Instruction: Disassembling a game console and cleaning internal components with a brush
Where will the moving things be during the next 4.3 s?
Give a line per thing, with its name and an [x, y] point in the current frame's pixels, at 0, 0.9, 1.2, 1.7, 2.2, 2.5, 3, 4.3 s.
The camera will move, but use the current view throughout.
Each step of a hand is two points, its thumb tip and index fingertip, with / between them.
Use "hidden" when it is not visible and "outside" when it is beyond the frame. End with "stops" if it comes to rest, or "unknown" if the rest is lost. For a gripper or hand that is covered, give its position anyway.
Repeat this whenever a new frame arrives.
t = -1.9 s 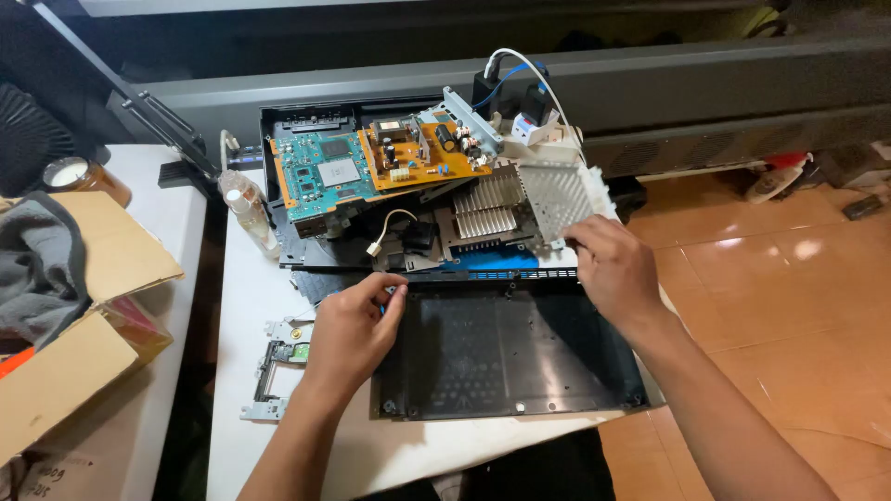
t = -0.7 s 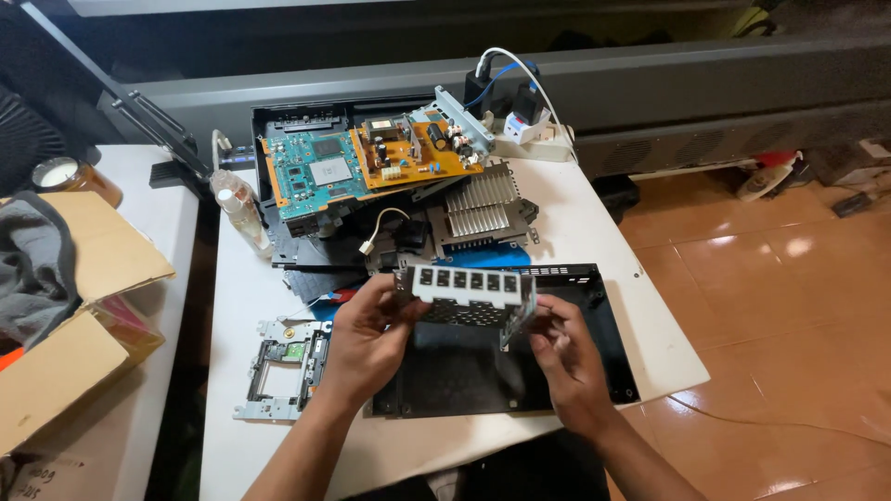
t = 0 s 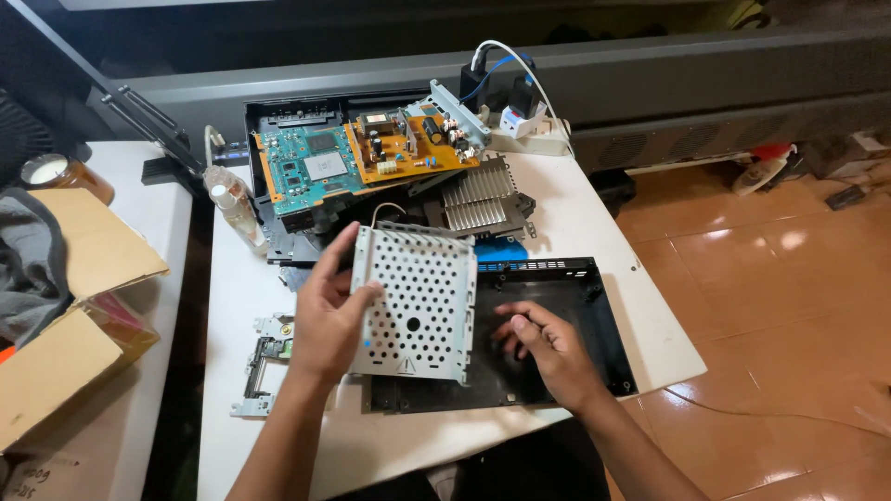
perforated metal drive cage: [415, 302] [453, 345] [456, 344] [456, 344] [456, 345] [464, 349] [471, 314] [463, 350]
left hand: [379, 283]/[360, 221] [405, 298]/[397, 290] [406, 300]/[401, 286] [409, 307]/[402, 283] [405, 302]/[408, 280] [408, 302]/[412, 278] [370, 283]/[412, 279] [403, 293]/[405, 286]
right hand: [516, 318]/[496, 309] [502, 341]/[502, 307] [509, 331]/[502, 309] [506, 327]/[502, 305] [505, 324]/[501, 300] [500, 340]/[508, 307] [522, 360]/[551, 288] [532, 318]/[537, 272]

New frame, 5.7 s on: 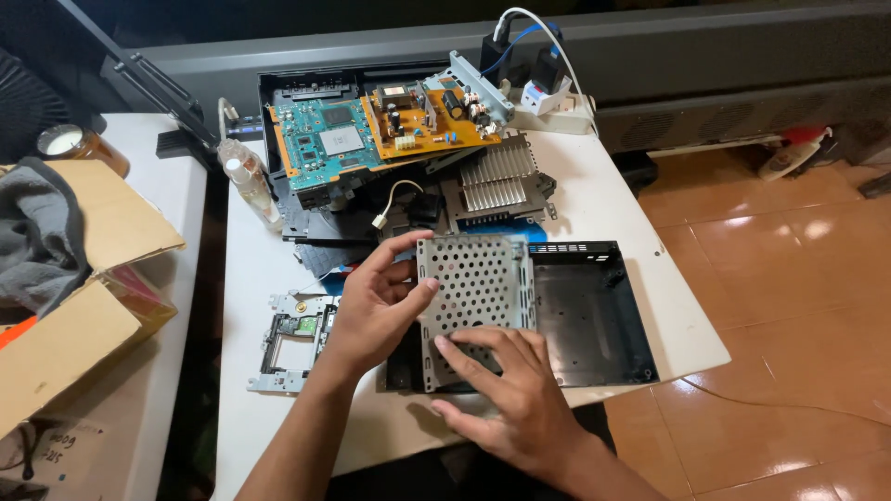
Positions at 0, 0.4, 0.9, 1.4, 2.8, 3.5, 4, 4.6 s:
perforated metal drive cage: [475, 302] [486, 313] [473, 334] stops
left hand: [437, 282]/[432, 239] [447, 288]/[436, 238] [433, 288]/[427, 260] [426, 283]/[432, 266] [421, 279]/[430, 268] [420, 281]/[425, 263] [421, 277]/[428, 262] [446, 299]/[458, 297]
right hand: [436, 402]/[439, 342] [525, 333]/[539, 289] [519, 345]/[523, 308] [514, 328]/[517, 307] [523, 359]/[516, 317] [500, 273]/[482, 240] [474, 258]/[462, 242] [513, 239]/[506, 217]

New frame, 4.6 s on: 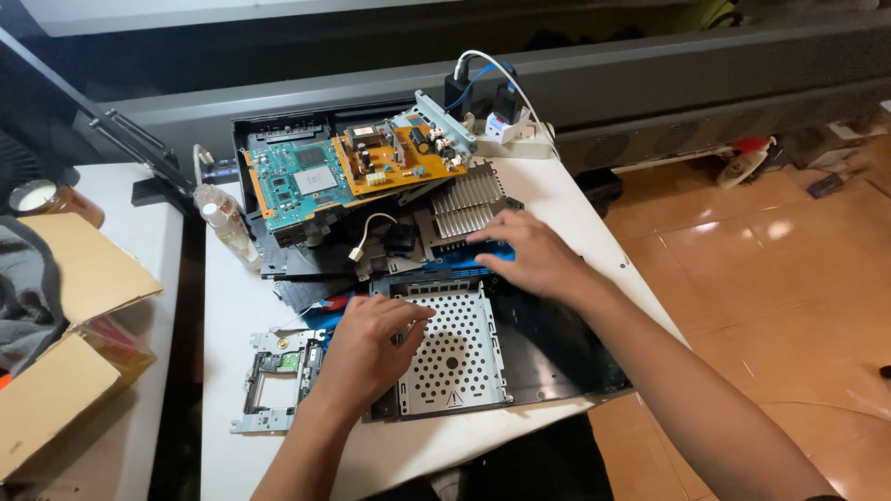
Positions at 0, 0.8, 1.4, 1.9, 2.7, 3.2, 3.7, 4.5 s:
orange power supply board: [398, 154] [398, 154] [391, 155] [393, 157] [401, 133] [444, 258] [456, 276] [497, 305]
left hand: [421, 324]/[432, 321] [408, 308]/[415, 294] [404, 308]/[410, 296] [404, 303]/[408, 284] [351, 280]/[340, 243] [398, 295]/[387, 265] [410, 307]/[394, 268] [440, 337]/[422, 280]
right hand: [482, 262]/[474, 241] [450, 241]/[444, 229] [422, 190]/[415, 166] [423, 188]/[425, 169] [447, 143]/[445, 131] [472, 303]/[463, 289] [506, 294]/[527, 238] [553, 315]/[544, 257]

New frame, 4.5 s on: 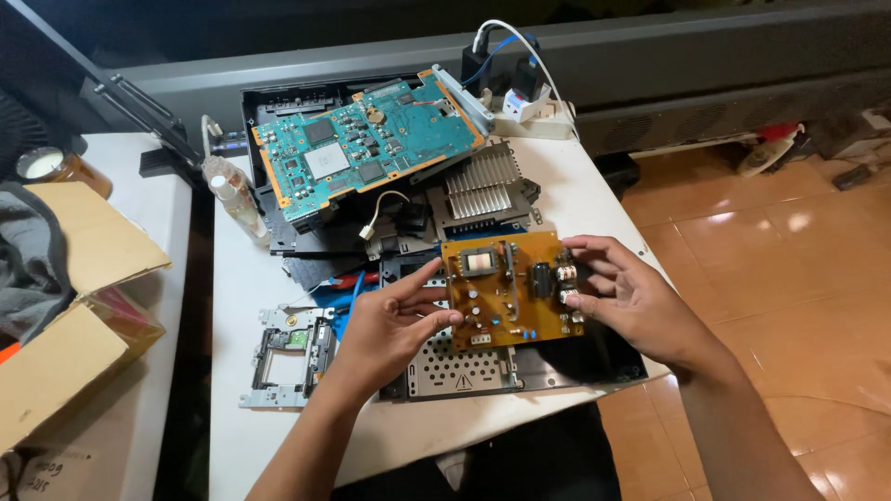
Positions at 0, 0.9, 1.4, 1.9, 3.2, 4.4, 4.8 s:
orange power supply board: [512, 289] [566, 318] [567, 315] [560, 323] [562, 309] [564, 318] [561, 321]
left hand: [453, 321]/[436, 261] [530, 336]/[509, 292] [533, 338]/[511, 294] [546, 398]/[513, 307] [519, 358]/[520, 325] [495, 363]/[505, 327] [488, 364]/[501, 329]
right hand: [570, 302]/[564, 242] [600, 329]/[604, 273] [601, 323]/[605, 291] [577, 347]/[546, 307] [578, 342]/[550, 327] [572, 341]/[559, 311] [554, 358]/[547, 321]

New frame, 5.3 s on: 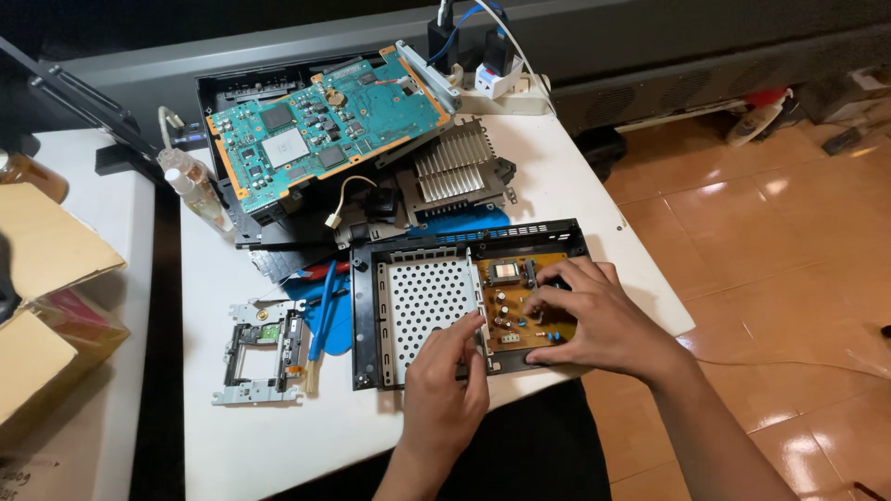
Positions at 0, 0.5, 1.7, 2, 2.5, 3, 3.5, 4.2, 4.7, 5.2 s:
left hand: [476, 352]/[481, 317] [501, 360]/[483, 310] [480, 356]/[483, 320] [503, 354]/[486, 314] [504, 352]/[485, 310] [494, 352]/[484, 307] [493, 344]/[469, 308] [512, 350]/[468, 301] [512, 350]/[472, 307] [484, 350]/[478, 319]
right hand: [532, 361]/[530, 317] [539, 358]/[533, 318] [525, 353]/[511, 301] [524, 353]/[512, 307] [524, 351]/[507, 298] [523, 354]/[513, 293] [526, 354]/[517, 292] [526, 354]/[517, 288] [525, 353]/[518, 290] [528, 337]/[515, 286]

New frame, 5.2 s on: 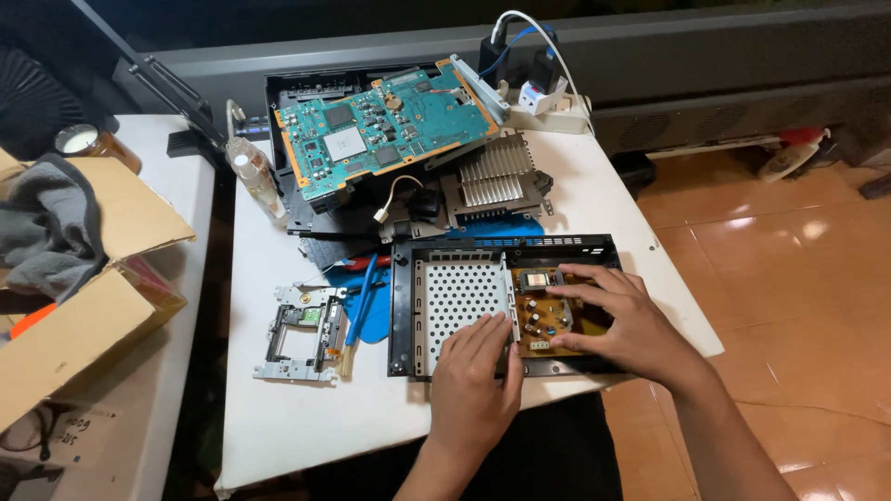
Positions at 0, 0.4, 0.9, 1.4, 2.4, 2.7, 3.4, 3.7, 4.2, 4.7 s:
left hand: [515, 350]/[511, 320] [502, 348]/[512, 325] [519, 355]/[522, 334] stops
right hand: [557, 344]/[547, 293] [590, 225]/[581, 213] [559, 328]/[554, 314] [557, 335]/[551, 327] [563, 319]/[563, 315] [563, 319]/[562, 315] [563, 320]/[561, 312] [578, 303]/[571, 306] [570, 311]/[567, 296] [566, 325]/[562, 297]

